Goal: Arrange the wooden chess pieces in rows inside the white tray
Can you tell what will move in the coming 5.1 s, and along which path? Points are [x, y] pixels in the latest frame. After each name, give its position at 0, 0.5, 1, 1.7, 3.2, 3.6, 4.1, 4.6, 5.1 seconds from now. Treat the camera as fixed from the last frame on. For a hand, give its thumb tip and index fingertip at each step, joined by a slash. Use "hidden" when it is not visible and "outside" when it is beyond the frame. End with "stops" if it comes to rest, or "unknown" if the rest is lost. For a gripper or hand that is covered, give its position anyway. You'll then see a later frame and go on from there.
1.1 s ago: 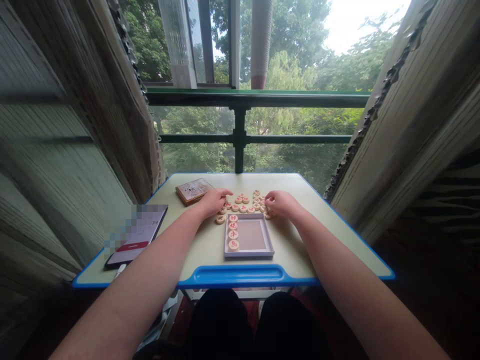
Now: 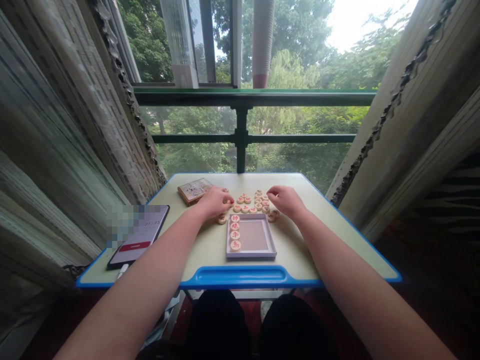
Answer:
left hand: [233, 204]/[234, 202] [230, 202]/[232, 199] [231, 202]/[234, 200] [234, 199]/[235, 197] [234, 198]/[234, 197] [234, 198]/[234, 196] [238, 200]/[238, 194] [245, 205]/[247, 188] [237, 203]/[238, 201]
right hand: [271, 194]/[266, 196] [263, 199]/[258, 200] [254, 207]/[250, 208] [260, 195]/[263, 194] [257, 197]/[254, 194] [259, 200]/[256, 197] [257, 198]/[254, 196] [248, 198]/[246, 200] [260, 191]/[253, 187]

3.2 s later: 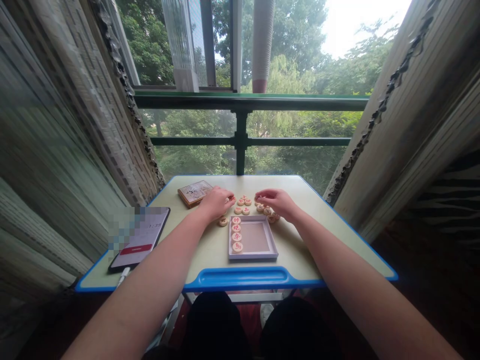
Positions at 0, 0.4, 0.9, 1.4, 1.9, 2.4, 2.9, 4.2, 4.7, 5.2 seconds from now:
round wooden chess piece: [238, 210] [238, 210] [238, 210] [238, 210] [238, 209] [235, 207] hidden hidden hidden [244, 198]
left hand: [235, 200]/[234, 199] [235, 200]/[234, 198] [239, 202]/[238, 196] [245, 207]/[248, 191] [238, 205]/[238, 203] [233, 207]/[237, 208] [231, 206]/[240, 205] [231, 207]/[244, 211] [234, 204]/[234, 205] [245, 192]/[244, 195]
right hand: [257, 199]/[255, 196] [259, 202]/[256, 199] [257, 200]/[254, 197] [249, 200]/[247, 202] [261, 193]/[253, 189] [254, 197]/[252, 194] [257, 194]/[255, 189] [258, 195]/[256, 188] [258, 195]/[256, 189] [248, 206]/[248, 198]

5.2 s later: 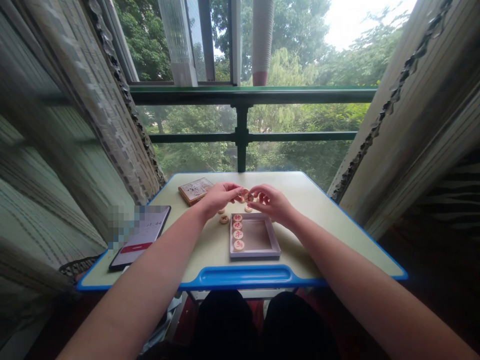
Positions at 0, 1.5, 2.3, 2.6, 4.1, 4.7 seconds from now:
round wooden chess piece: [250, 197] [250, 199] [245, 221] [244, 221] [248, 215] [244, 222]
left hand: [246, 190]/[244, 193] [248, 192]/[248, 191] [240, 211]/[239, 213] [243, 211]/[241, 213] [244, 220]/[247, 215] [239, 218]/[244, 216]
right hand: [248, 204]/[249, 196] [252, 202]/[252, 197] [250, 222]/[247, 222] [249, 222]/[247, 221] [252, 212]/[252, 211] [248, 217]/[248, 216]

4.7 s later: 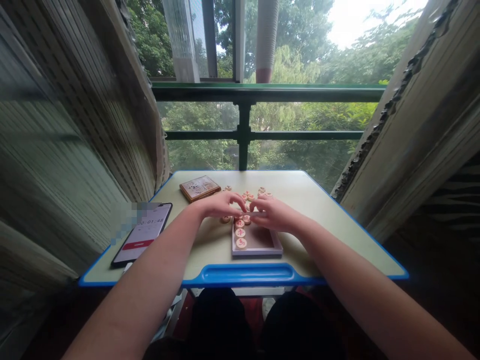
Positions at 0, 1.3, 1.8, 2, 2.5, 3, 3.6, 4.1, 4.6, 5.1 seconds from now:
left hand: [243, 216]/[247, 214] [241, 217]/[241, 214] [239, 212]/[240, 211] [237, 210]/[240, 211] [234, 209]/[239, 210] [234, 209]/[240, 210] [238, 215]/[242, 213] [230, 199]/[235, 199] [239, 200]/[246, 201] [238, 201]/[243, 200]
right hand: [251, 215]/[251, 213] [251, 217]/[244, 214] [252, 214]/[243, 199] [248, 220]/[247, 213] [247, 224]/[244, 216] [249, 219]/[246, 216] [250, 220]/[246, 216] [259, 213]/[255, 212] [251, 203]/[250, 210] [259, 202]/[252, 207]

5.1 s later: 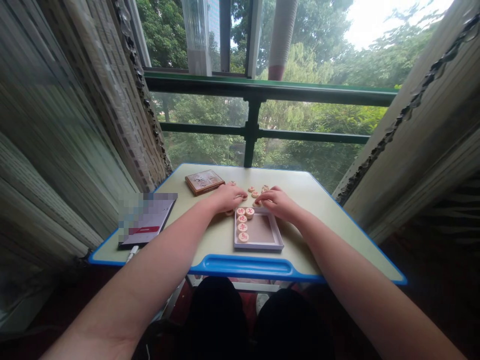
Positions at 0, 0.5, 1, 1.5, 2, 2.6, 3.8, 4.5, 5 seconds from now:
round wooden chess piece: hidden hidden hidden hidden hidden [254, 193] [259, 223] [260, 222] [255, 217]
left hand: [242, 197]/[247, 196] [238, 196]/[243, 196] [233, 193]/[240, 192] [234, 192]/[242, 192] [238, 195]/[245, 196] [235, 189]/[240, 192] [241, 194]/[244, 196] stops
right hand: [262, 199]/[255, 203] [259, 208]/[252, 204] [264, 203]/[256, 200] [280, 186]/[271, 185] [264, 190]/[259, 189] [251, 189]/[253, 188] [259, 223]/[263, 222] [262, 222]/[261, 218] [255, 219]/[261, 220]

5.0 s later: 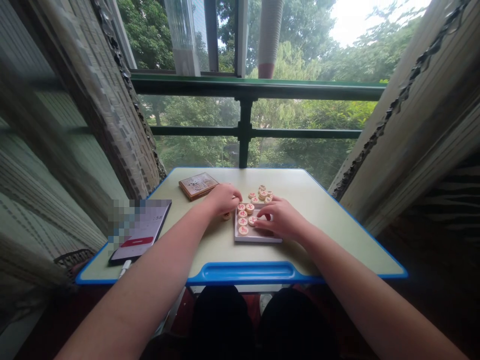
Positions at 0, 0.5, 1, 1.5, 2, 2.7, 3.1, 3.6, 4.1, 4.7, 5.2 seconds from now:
round wooden chess piece: hidden hidden hidden hidden hidden hidden hidden [261, 195] [250, 207] [249, 214] [249, 214]
left hand: [235, 200]/[241, 202] [236, 202]/[242, 205] [246, 208]/[242, 205] [241, 205]/[243, 205] [238, 198]/[240, 200] [232, 198]/[242, 193] stops
right hand: [253, 222]/[259, 222] [255, 219]/[258, 220] [253, 219]/[257, 221] [255, 219]/[257, 221] [265, 195]/[261, 194] [262, 197]/[259, 196] [268, 192]/[263, 187] [261, 191]/[258, 188] [253, 206]/[251, 205] [253, 217]/[250, 218] [256, 214]/[250, 213]

